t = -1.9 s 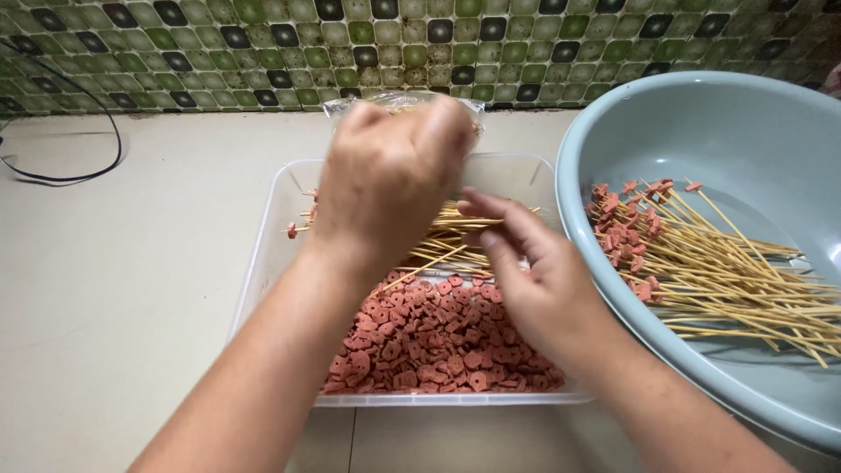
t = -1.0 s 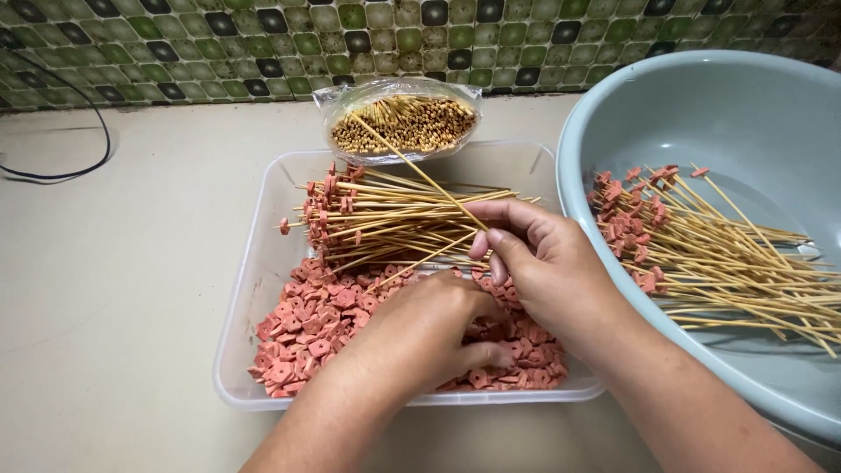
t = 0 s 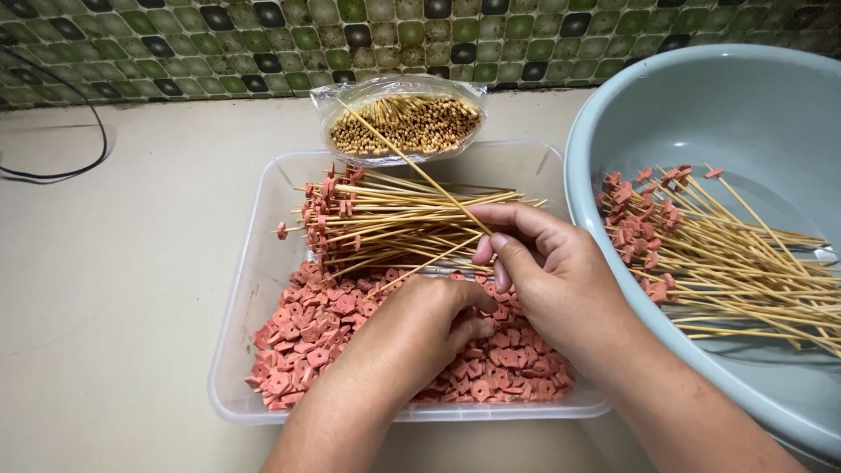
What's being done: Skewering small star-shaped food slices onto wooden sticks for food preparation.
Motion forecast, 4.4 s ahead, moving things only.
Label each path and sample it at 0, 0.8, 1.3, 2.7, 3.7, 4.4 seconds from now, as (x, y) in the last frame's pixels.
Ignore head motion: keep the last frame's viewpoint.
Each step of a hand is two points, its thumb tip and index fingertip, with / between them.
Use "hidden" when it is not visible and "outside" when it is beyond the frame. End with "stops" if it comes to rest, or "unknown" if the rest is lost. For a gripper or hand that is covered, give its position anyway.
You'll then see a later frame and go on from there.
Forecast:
wooden skewer: (426, 176) (438, 173) (446, 156) (375, 237) (387, 222) (396, 238)
pink star-shaped food slice: hidden hidden hidden (287, 199) (309, 183) hidden
left hand: (486, 329)/(489, 320) (480, 330)/(493, 289) (452, 284)/(482, 253) (283, 199)/(252, 187) (318, 200)/(300, 168) (375, 246)/(371, 210)
right hand: (495, 236)/(466, 212) (500, 232)/(469, 207) (501, 238)/(474, 191) (468, 284)/(417, 246) (485, 283)/(428, 234) (488, 289)/(426, 238)

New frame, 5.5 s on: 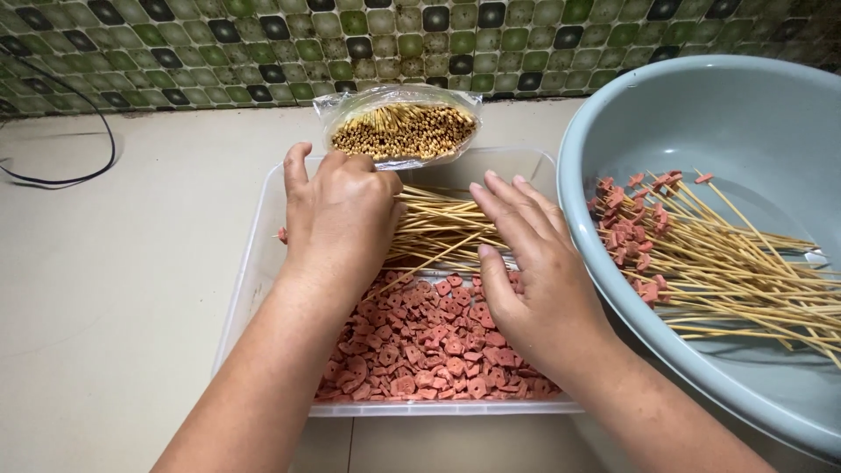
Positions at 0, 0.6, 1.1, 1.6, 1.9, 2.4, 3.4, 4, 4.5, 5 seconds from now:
left hand: (390, 199)/(383, 213) (396, 134)/(397, 151) (401, 122)/(391, 130) (387, 126)/(385, 140) (374, 124)/(384, 142) (431, 90)/(424, 100) (550, 316)/(517, 336) (467, 382)/(496, 378) (467, 376)/(487, 373) (467, 378)/(467, 375)
right hand: (489, 250)/(471, 188) (486, 251)/(465, 194) (486, 250)/(467, 192) (485, 251)/(466, 194) (486, 251)/(464, 195) (488, 248)/(463, 194) (484, 238)/(468, 218) (489, 242)/(470, 233) stops

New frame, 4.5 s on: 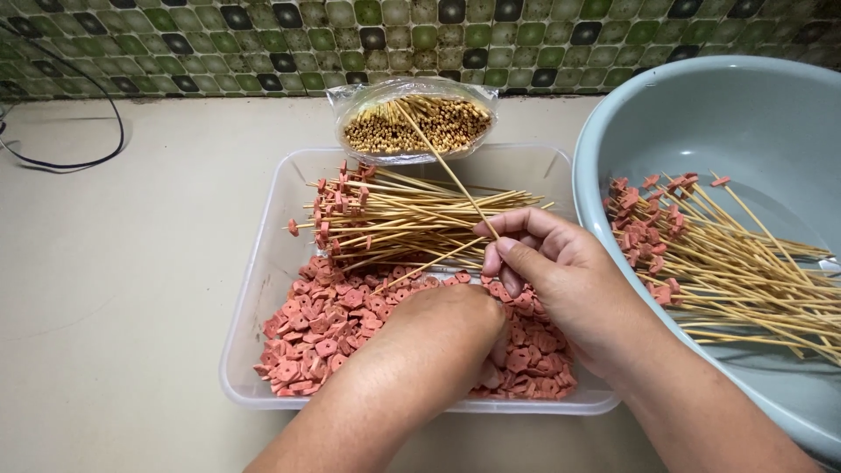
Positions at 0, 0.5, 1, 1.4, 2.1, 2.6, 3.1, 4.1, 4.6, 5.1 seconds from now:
left hand: (473, 375)/(493, 372) (473, 376)/(474, 374) (475, 362)/(496, 354) (534, 386)/(523, 333) (509, 390)/(510, 351) (495, 362)/(500, 332) (498, 359)/(485, 330) (486, 316)/(483, 310) (482, 305)/(480, 294) (479, 300)/(479, 294)

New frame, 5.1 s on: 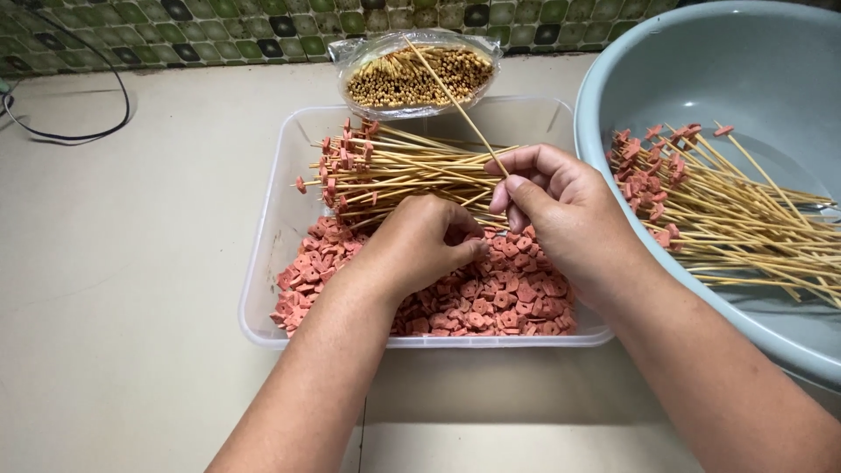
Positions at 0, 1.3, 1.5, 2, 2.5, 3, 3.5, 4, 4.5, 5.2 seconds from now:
wooden skewer: (464, 114) (462, 121) (458, 123) (451, 137) (451, 134) (449, 134) (440, 142) (426, 159) stops
pink star-shaped food slice: hidden hidden hidden hidden hidden hidden (399, 144) (360, 120) (371, 114) hidden
left hand: (482, 248)/(482, 244) (485, 250)/(481, 243) (484, 249)/(481, 241) (469, 255)/(479, 253) (472, 256)/(475, 266) (505, 243)/(490, 242) (402, 142)/(405, 139) (354, 123)/(359, 115) (367, 120)/(367, 107) (365, 146)/(384, 111)
right hand: (509, 180)/(488, 170) (511, 180)/(490, 171) (508, 181)/(490, 173) (503, 187)/(483, 179) (503, 186)/(483, 176) (503, 186)/(485, 179) (495, 199)/(464, 154) (497, 213)/(451, 170) stops

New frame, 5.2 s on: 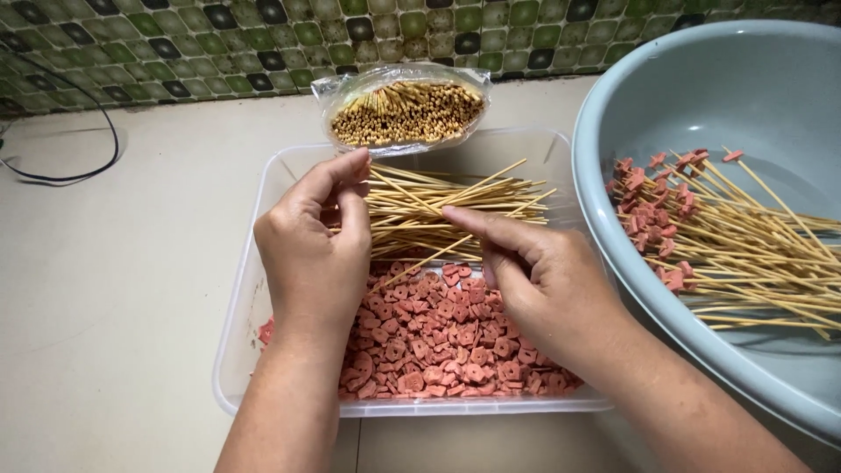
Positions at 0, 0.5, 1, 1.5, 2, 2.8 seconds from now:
left hand: (346, 192)/(365, 154) (448, 264)/(451, 223) (391, 201)/(408, 191) (454, 153)/(423, 156) (464, 96)/(454, 112) (562, 334)/(539, 377)
right hand: (494, 260)/(444, 212) (484, 254)/(452, 227) (488, 239)/(470, 172) (485, 241)/(465, 181) (489, 238)/(471, 179) (508, 199)/(508, 164)

